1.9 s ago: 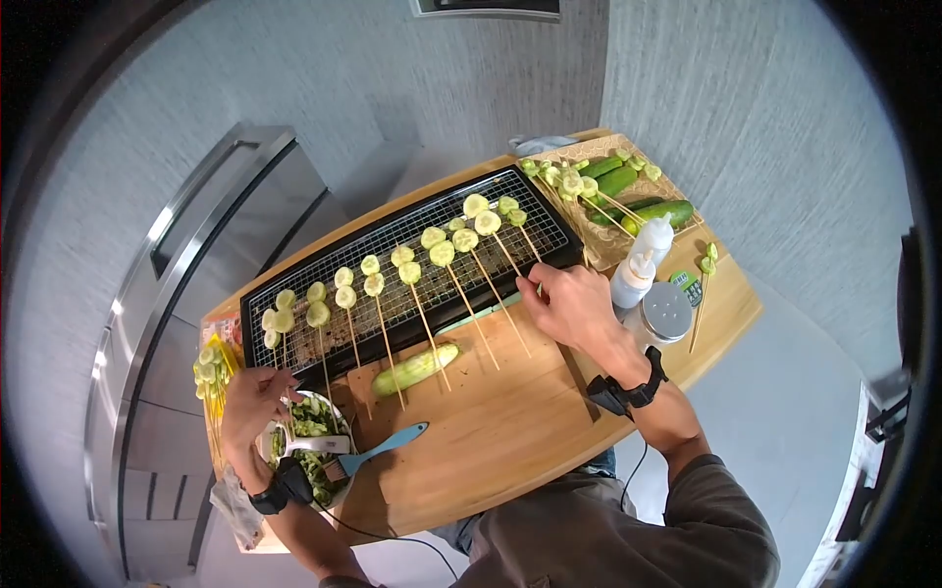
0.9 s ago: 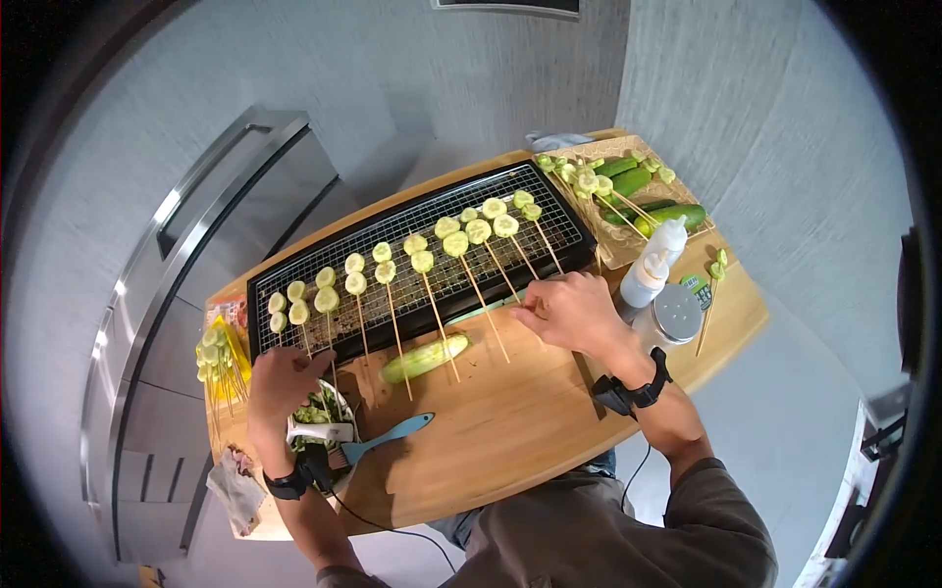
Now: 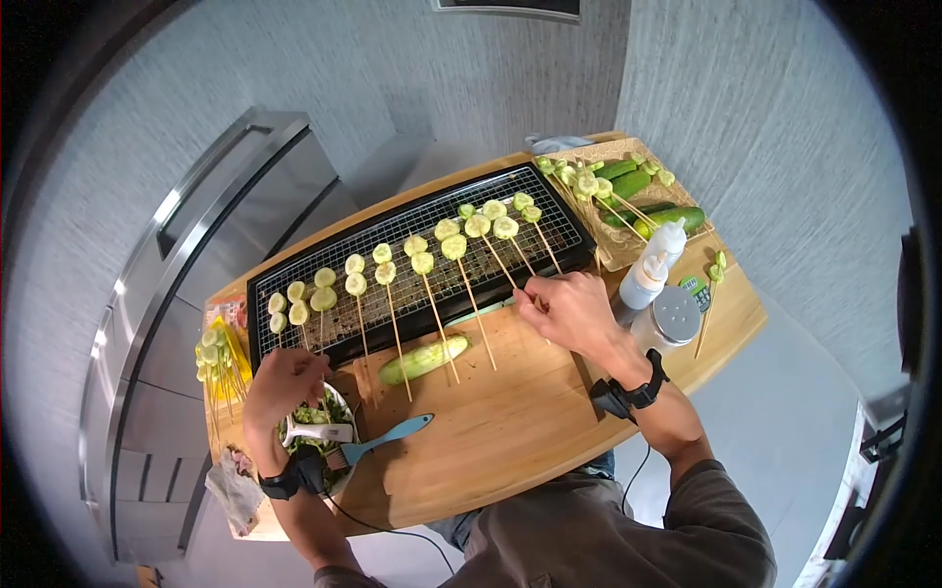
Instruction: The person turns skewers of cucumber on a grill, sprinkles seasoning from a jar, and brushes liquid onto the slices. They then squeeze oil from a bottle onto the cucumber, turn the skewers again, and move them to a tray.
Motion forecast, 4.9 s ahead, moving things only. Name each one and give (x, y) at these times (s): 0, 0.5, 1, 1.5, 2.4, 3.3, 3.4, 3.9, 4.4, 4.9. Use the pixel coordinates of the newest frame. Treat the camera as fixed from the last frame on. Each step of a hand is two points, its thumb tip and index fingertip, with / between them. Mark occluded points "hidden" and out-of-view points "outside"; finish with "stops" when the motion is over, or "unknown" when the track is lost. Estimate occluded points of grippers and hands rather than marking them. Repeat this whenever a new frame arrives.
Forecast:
cucumber skewer: (384, 272) (384, 272) (384, 272) (384, 272) (384, 272) (384, 272) (384, 272) (378, 246) (391, 269) (393, 269)
cucumber skewer: (422, 263) (422, 263) (422, 263) (422, 263) (422, 263) (419, 263) (419, 263) (414, 225) (421, 261) (421, 261)
left hand: (322, 358)/(322, 377) (323, 355)/(315, 369) (368, 360)/(348, 372) (354, 340)/(344, 360) (363, 348)/(349, 365) (404, 364)/(385, 378) (402, 363)/(385, 375) (386, 350)/(383, 357) (402, 362)/(393, 370) (405, 360)/(380, 375)
right hand: (522, 296)/(538, 306) (510, 293)/(536, 296) (467, 329)/(498, 318) (485, 301)/(500, 303) (474, 310)/(506, 308) (452, 345)/(476, 346) (453, 342)/(474, 344) (449, 321)/(463, 322) (458, 338)/(478, 338) (466, 275)/(487, 275)

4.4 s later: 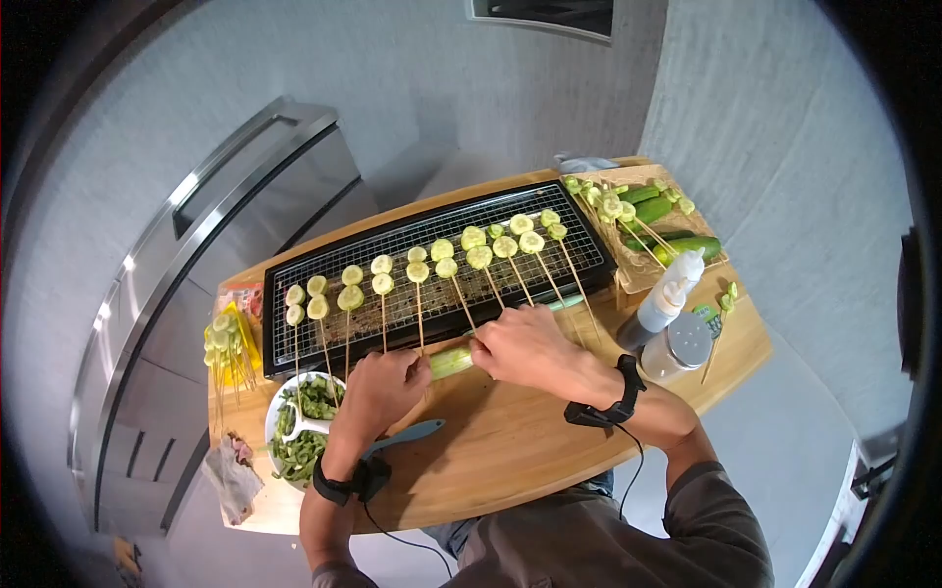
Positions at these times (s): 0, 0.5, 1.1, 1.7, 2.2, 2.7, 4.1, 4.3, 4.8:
left hand: (422, 365)/(411, 372) (426, 364)/(399, 376) (418, 362)/(400, 370) (316, 345)/(302, 352) (301, 370)/(281, 378) (290, 368)/(285, 380) (285, 374)/(288, 378) (284, 378)/(287, 382) (287, 371)/(281, 383)
right hand: (479, 346)/(498, 348) (496, 285)/(514, 287) (538, 243)/(545, 252) (577, 275)/(581, 250) (582, 301)/(594, 282) (587, 306)/(597, 310) (592, 307)/(595, 283) stops

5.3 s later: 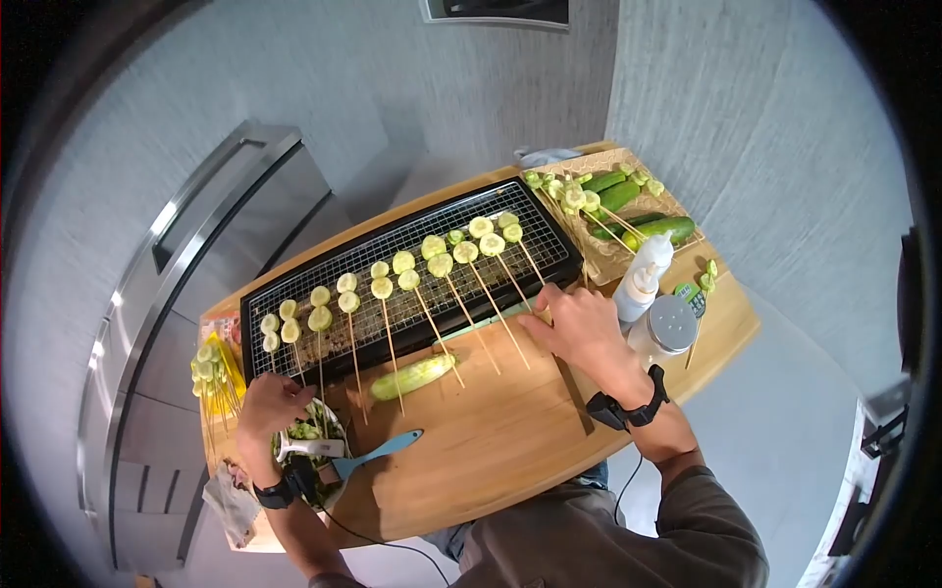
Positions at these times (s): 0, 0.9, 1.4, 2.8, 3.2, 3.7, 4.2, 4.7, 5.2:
cucumber skewer: (290, 331) (262, 314) (293, 330) stops
cucumber skewer: (319, 319) (319, 319) (319, 319) (311, 311) (304, 307) (316, 317) stops
cucumber skewer: (465, 251) (465, 251) (465, 251) (457, 230) (455, 241) (463, 251) stops
left hand: (311, 391)/(301, 405) (278, 379)/(284, 393) (296, 387)/(301, 400) (312, 377)/(311, 391) (304, 374)/(308, 388) (320, 382)/(322, 399) (350, 380)/(333, 387) (343, 371)/(337, 384) (345, 377)/(346, 393)
right hand: (528, 318)/(546, 310) (526, 301)/(544, 314) (528, 309)/(543, 320) (490, 307)/(506, 311) (490, 309)/(506, 313) (500, 317)/(521, 321) (468, 345)/(497, 343) (473, 324)/(491, 327) (467, 332)/(481, 328)

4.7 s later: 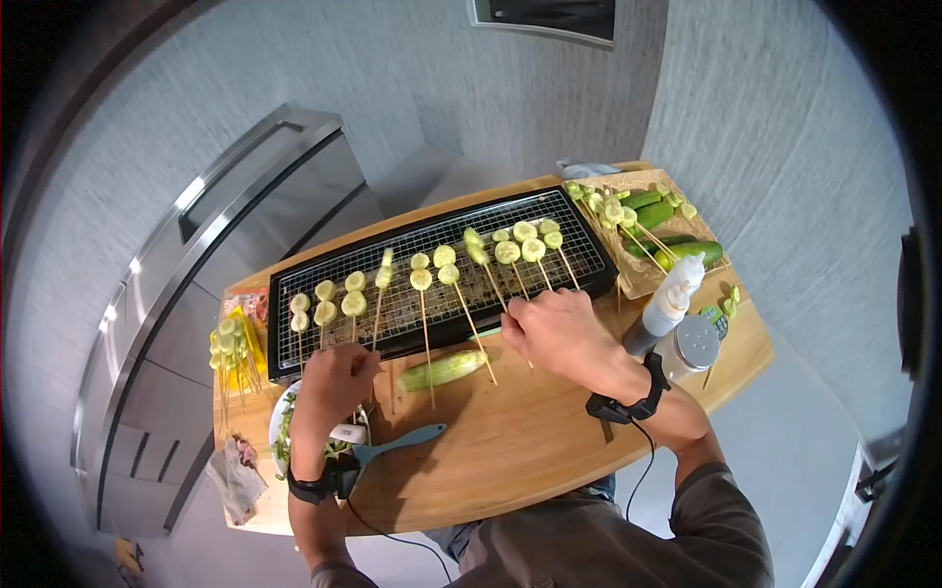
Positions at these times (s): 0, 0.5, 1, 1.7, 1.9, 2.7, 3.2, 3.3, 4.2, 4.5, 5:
left hand: (377, 357)/(368, 370) (378, 364)/(376, 380) (386, 367)/(373, 379) (440, 387)/(414, 393) (427, 377)/(412, 387) (408, 370)/(399, 378) (413, 377)/(392, 387) (378, 365)/(358, 378) (306, 380)/(295, 396) (291, 373)/(290, 381) (296, 376)/(301, 383)
right hand: (513, 323)/(529, 327) (507, 330)/(519, 328) (509, 337)/(527, 342) (477, 372)/(506, 366) (490, 357)/(509, 360) (486, 353)/(501, 356) (512, 344)/(534, 339) (546, 307)/(563, 302) (582, 308)/(595, 317) (585, 298)/(597, 311) (584, 301)/(595, 313)

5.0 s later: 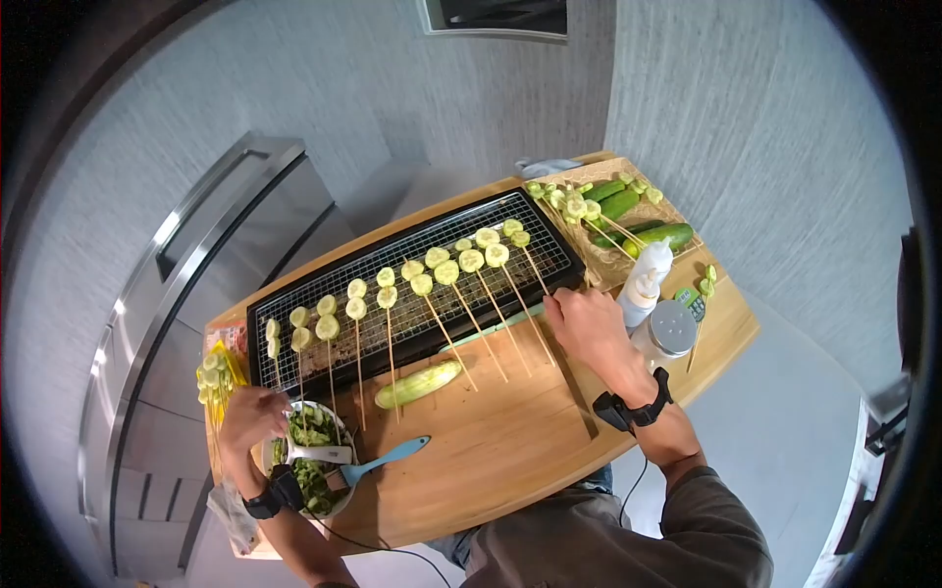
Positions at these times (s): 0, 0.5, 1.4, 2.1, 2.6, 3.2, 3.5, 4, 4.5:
cucumber skewer: (327, 328) (327, 328) (327, 328) (327, 328) (327, 328) (327, 328) (326, 325) (316, 299) (329, 321)
cucumber skewer: (471, 260) (471, 260) (471, 260) (471, 260) (471, 260) (471, 260) (469, 258) (466, 232) (469, 259)
left hand: (279, 403)/(285, 410) (290, 400)/(290, 411) (312, 386)/(305, 398) (293, 375)/(299, 389) (307, 386)/(307, 399) (346, 395)/(330, 405) (341, 389)/(329, 397) (318, 368)/(316, 377) (331, 380)/(328, 390)
right hand: (550, 300)/(563, 311) (556, 310)/(567, 304) (528, 309)/(539, 304) (520, 301)/(531, 305) (529, 305)/(549, 308) (499, 341)/(523, 335) (504, 326)/(524, 330) (500, 307)/(510, 308) (503, 324)/(523, 329)

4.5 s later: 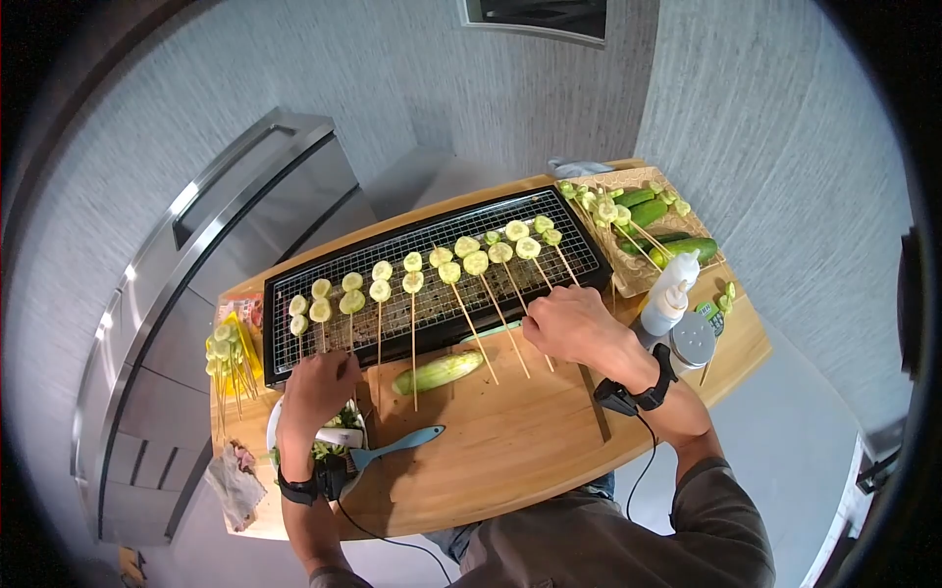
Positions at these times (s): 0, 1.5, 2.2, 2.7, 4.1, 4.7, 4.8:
cucumber skewer: (380, 291) (354, 253) (383, 288) stops
cucumber skewer: (475, 262) (467, 227) (474, 265) stops
left hand: (350, 361)/(344, 372) (361, 349)/(354, 358) (382, 363)/(367, 379) (417, 380)/(393, 392) (406, 377)/(401, 385) (300, 379)/(282, 393) (303, 384)/(286, 399)
right hand: (530, 319)/(549, 327) (511, 319)/(519, 319) (505, 336)/(526, 342) (477, 366)/(507, 355) (487, 354)/(501, 358) (573, 303)/(594, 301) (572, 310)/(591, 307)

